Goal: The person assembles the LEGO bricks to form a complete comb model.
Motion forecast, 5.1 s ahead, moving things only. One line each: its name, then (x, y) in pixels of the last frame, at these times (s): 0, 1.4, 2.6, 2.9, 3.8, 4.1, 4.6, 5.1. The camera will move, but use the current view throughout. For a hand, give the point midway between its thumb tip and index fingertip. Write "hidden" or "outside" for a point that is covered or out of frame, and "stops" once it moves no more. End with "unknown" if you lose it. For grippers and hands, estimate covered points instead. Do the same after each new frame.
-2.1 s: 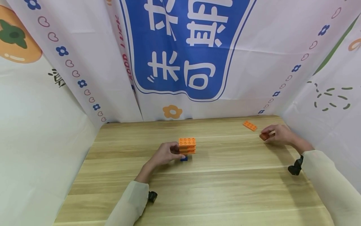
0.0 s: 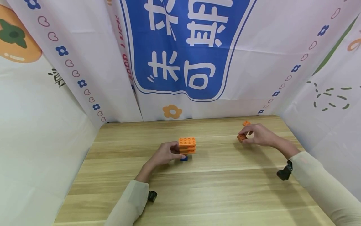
small brown square LEGO brick: (241, 137) (224, 136) (205, 137) (199, 137) (186, 137) (184, 138) stops
right hand: (236, 139) (218, 138) (198, 138) (193, 139) (180, 139) stops

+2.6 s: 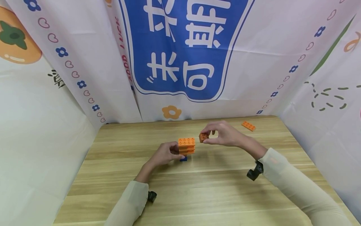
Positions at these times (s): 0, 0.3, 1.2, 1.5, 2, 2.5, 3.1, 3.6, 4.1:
small brown square LEGO brick: (204, 137) (199, 137) (185, 137) (183, 138) stops
right hand: (197, 139) (192, 139) (179, 139) stops

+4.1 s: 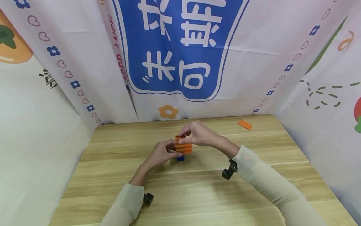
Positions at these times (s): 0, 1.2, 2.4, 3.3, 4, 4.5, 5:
right hand: (173, 140) (193, 133) (217, 133) (231, 129) (235, 127) stops

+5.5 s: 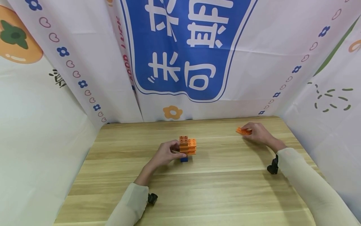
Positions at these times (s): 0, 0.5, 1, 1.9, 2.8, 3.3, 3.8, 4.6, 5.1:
flat orange LEGO plate: (244, 131) (243, 132) (242, 132) (241, 134) (233, 134) (226, 134) (219, 136) (208, 137) (197, 137)
right hand: (237, 133) (236, 132) (236, 133) (233, 134) (225, 135) (219, 136) (212, 138) (201, 140) (191, 139)

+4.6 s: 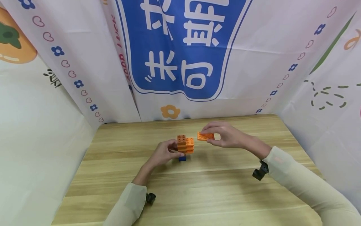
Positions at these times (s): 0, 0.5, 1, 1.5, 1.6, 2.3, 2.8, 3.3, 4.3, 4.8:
flat orange LEGO plate: (206, 136) (195, 135) (188, 137) (186, 137) stops
right hand: (199, 139) (188, 138) (182, 139) (179, 138) stops

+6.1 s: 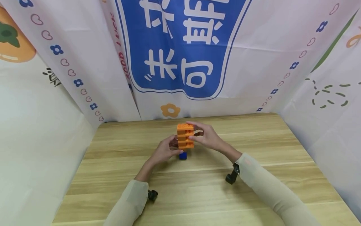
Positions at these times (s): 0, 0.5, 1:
small brown square LEGO brick: (182, 132) (183, 126) (183, 124)
left hand: (178, 145) (178, 140) (176, 137)

